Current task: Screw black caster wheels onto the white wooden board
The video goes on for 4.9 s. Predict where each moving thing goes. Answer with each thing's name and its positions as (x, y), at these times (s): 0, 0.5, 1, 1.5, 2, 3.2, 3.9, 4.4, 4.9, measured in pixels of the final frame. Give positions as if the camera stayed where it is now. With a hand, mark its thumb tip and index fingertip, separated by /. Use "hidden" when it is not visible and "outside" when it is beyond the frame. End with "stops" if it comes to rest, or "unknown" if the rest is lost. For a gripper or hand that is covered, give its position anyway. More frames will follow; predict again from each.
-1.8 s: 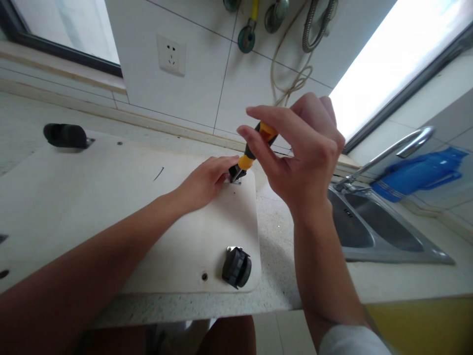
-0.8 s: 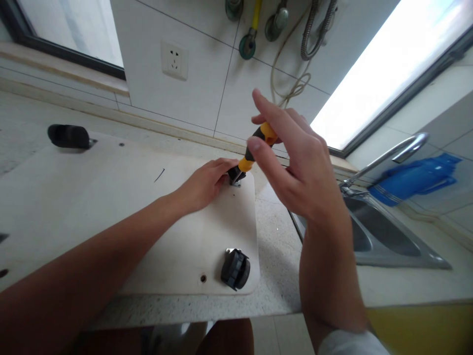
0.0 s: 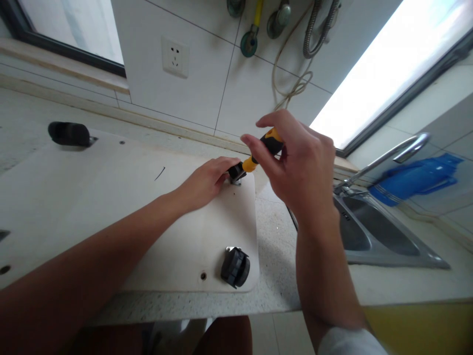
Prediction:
yellow and black screwdriver: (256, 156) (254, 161) (254, 159) (254, 161) (255, 169) (248, 160) (247, 155) (250, 154) (313, 138)
right hand: (245, 138)/(253, 128) (246, 147)/(247, 129) (248, 160)/(240, 136) (247, 163)/(246, 149) (247, 183)/(236, 157) (230, 151)/(243, 149) (233, 154)/(243, 140) (237, 142)/(249, 137) (316, 97)/(322, 111)

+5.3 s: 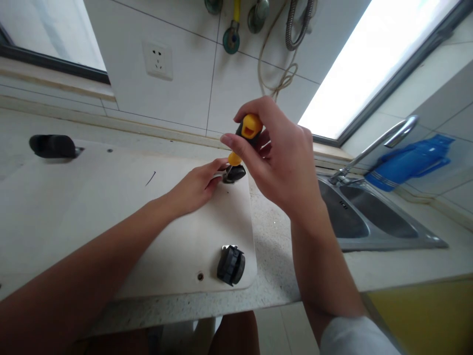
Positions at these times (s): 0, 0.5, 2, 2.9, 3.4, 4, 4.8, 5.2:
yellow and black screwdriver: (239, 146) (246, 141) (246, 140) (243, 140) (298, 112) (272, 118) (258, 131) (263, 132)
small metal screw: hidden hidden hidden outside (213, 150) (210, 160) stops
left hand: (221, 178)/(234, 166) (219, 185)/(231, 163) outside (1, 149)/outside (216, 150)/(214, 151) (211, 159)/(208, 156) (205, 161)/(207, 155) (210, 159)/(207, 155)
right hand: (225, 135)/(237, 129) (235, 131)/(241, 120) (227, 129)/(255, 119) (226, 129)/(253, 122) (325, 70)/(342, 74) (286, 86)/(307, 80) (266, 99)/(273, 111) (274, 92)/(282, 117)

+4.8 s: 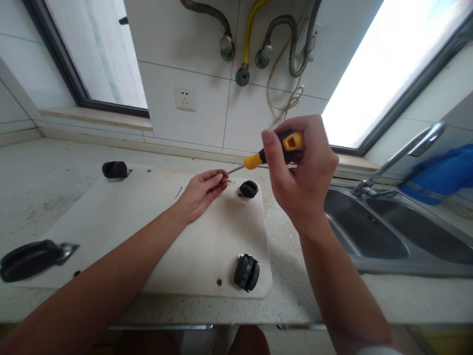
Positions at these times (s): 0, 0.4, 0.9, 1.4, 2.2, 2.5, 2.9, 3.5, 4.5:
yellow and black screwdriver: (263, 156) (267, 156) (270, 153) (269, 148) (277, 143) (268, 148) (260, 151) (249, 150) (242, 152)
small metal screw: (226, 175) (226, 174) (225, 173) (223, 172) (249, 169) (243, 182) (239, 185) (230, 190) (228, 192)
left hand: (222, 176)/(224, 172) (227, 175)/(224, 172) (225, 174)/(223, 171) (221, 173)/(222, 170) (239, 204)/(254, 190) (233, 193)/(242, 182) (229, 192)/(243, 186) (222, 190)/(236, 182) (224, 190)/(236, 181)
right hand: (267, 133)/(274, 141) (273, 129)/(281, 145) (281, 122)/(288, 141) (283, 129)/(285, 125) (276, 128)/(288, 122) (270, 132)/(276, 120) (261, 134)/(269, 114) (248, 132)/(252, 106) (245, 137)/(241, 120)

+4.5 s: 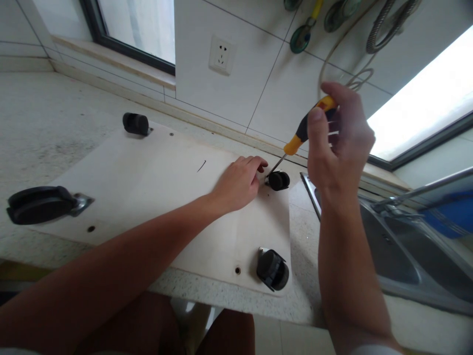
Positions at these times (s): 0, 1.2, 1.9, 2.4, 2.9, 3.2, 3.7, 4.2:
yellow and black screwdriver: (300, 135) (300, 139) (300, 138) (306, 135) (303, 134) (302, 134) (308, 139) (308, 140)
right hand: (314, 114)/(316, 90) (314, 121)/(322, 85) (307, 125)/(320, 91) (307, 132)/(324, 88) unknown

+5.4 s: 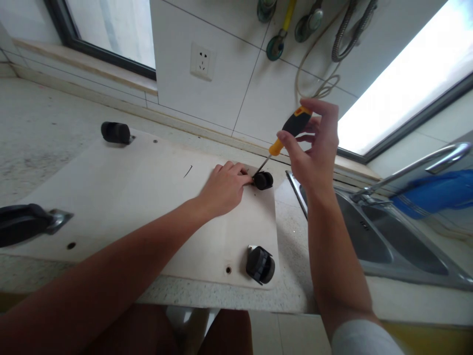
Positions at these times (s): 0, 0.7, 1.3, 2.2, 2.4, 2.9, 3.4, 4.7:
yellow and black screwdriver: (282, 138) (296, 185) (292, 185) (286, 184) (285, 184) (285, 184) (315, 186) (315, 342)
black caster wheel: (260, 264) (260, 264) (251, 252) (255, 245) (254, 245) (256, 245) (255, 249) (251, 236)
left hand: (240, 183)/(252, 184) (278, 243)/(276, 234) (257, 285)/(264, 271) (262, 270)/(266, 251) (259, 266)/(265, 250) (262, 270)/(267, 250) (254, 277)/(273, 246) (250, 259)/(256, 228)
right hand: (279, 136)/(300, 106) (295, 182)/(295, 180) unknown

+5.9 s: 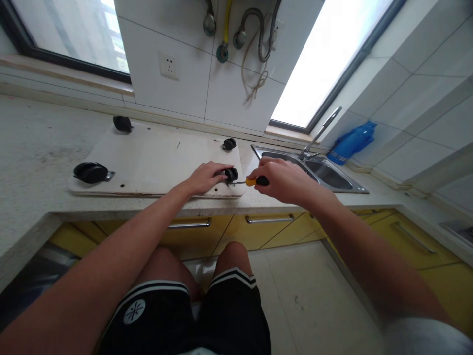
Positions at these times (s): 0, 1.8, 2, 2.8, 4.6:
yellow and black screwdriver: (253, 181) (235, 152) (236, 152) (237, 158) (240, 149)
left hand: (226, 176)/(233, 166) (243, 160)/(237, 160) (244, 161)/(237, 155) (231, 232)/(239, 226) (243, 229)/(248, 216)
right hand: (258, 185)/(247, 182) (214, 142)/(222, 143) (210, 137)/(218, 138) (222, 110)/(217, 125) (235, 141)/(245, 139)

